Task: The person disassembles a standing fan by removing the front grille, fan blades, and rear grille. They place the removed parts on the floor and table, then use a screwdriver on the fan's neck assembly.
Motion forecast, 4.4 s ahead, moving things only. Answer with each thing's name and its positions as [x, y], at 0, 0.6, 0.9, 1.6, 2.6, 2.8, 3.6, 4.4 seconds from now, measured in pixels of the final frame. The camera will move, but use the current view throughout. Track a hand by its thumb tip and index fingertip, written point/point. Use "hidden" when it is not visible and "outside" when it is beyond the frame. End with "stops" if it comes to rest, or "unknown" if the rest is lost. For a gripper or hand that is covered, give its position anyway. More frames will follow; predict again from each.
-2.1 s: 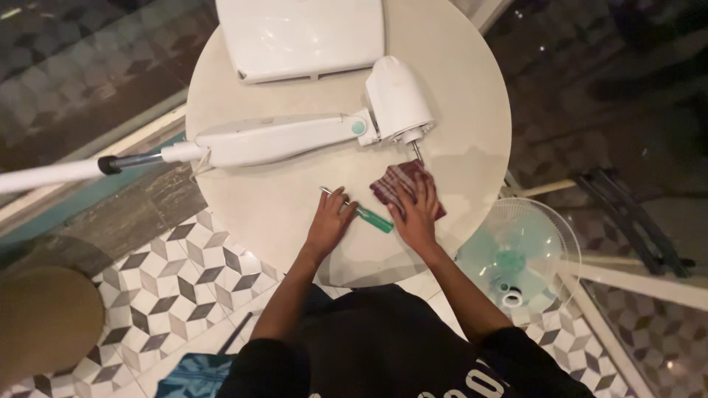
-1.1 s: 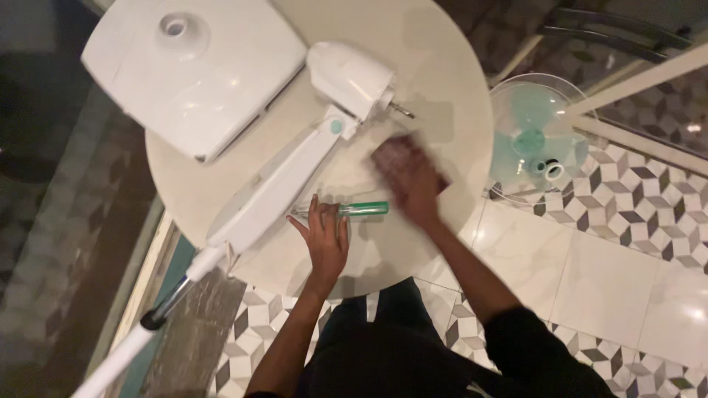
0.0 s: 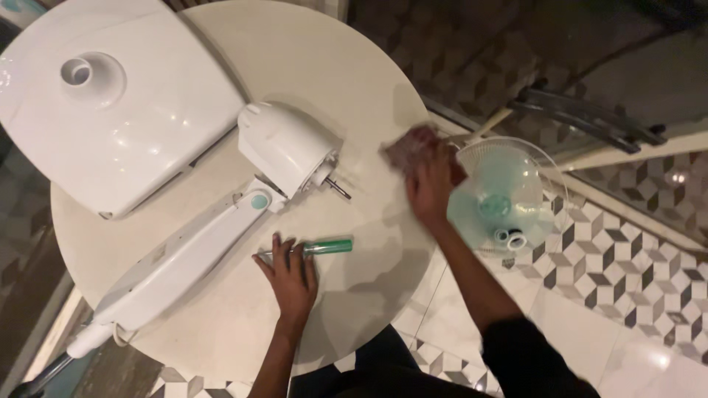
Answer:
maroon striped cloth: [423, 157] [379, 220] [359, 245] [339, 252] [330, 257] stops
green-handled screwdriver: [310, 249] [301, 253] [287, 262] [278, 268] [273, 269] [272, 265] [284, 250] [257, 273]
white fan neck with motor and pole: [171, 269] [171, 269] [171, 269] [171, 269] [171, 269] [171, 269] [171, 269] [164, 252]
left hand: [308, 255]/[302, 242] [298, 262]/[291, 249] [279, 273]/[275, 259] [244, 298]/[244, 286] [229, 334]/[218, 316] [235, 333]/[221, 316] [208, 332]/[216, 314] [122, 301]/[101, 259]
right hand: [411, 173]/[415, 153] [365, 238]/[370, 215] [350, 265]/[351, 240] [331, 258]/[338, 234] [294, 277]/[287, 262] [291, 278]/[287, 264] [276, 280]/[292, 266] [239, 295]/[258, 281]

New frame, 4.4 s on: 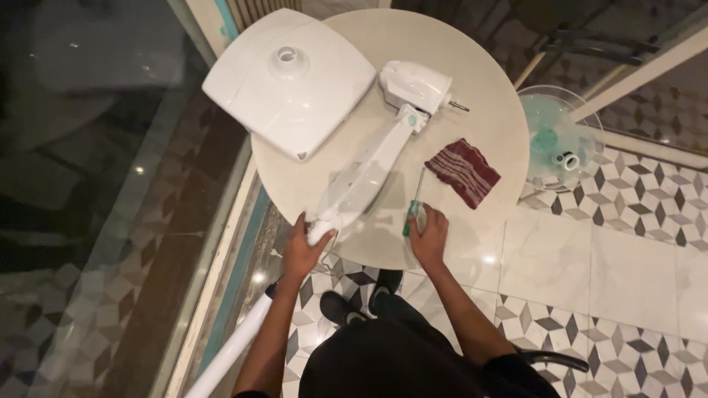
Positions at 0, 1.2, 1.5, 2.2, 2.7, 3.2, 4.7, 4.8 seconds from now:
green-handled screwdriver: [415, 205] [417, 213] [417, 213] [417, 213] [424, 216] [422, 210] [402, 162] [399, 162]
white fan neck with motor and pole: [361, 186] [385, 148] [390, 133] [401, 140] stops
left hand: [334, 233]/[302, 212] [370, 192]/[351, 184] [376, 179]/[357, 169] [384, 190]/[373, 167] [386, 195]/[374, 174] stops
right hand: [410, 220]/[422, 205] [395, 140]/[420, 131] [401, 131]/[421, 119] [417, 138]/[431, 127] [424, 189]/[440, 177] [419, 224]/[431, 214] [402, 166]/[418, 141] [399, 165]/[414, 140]

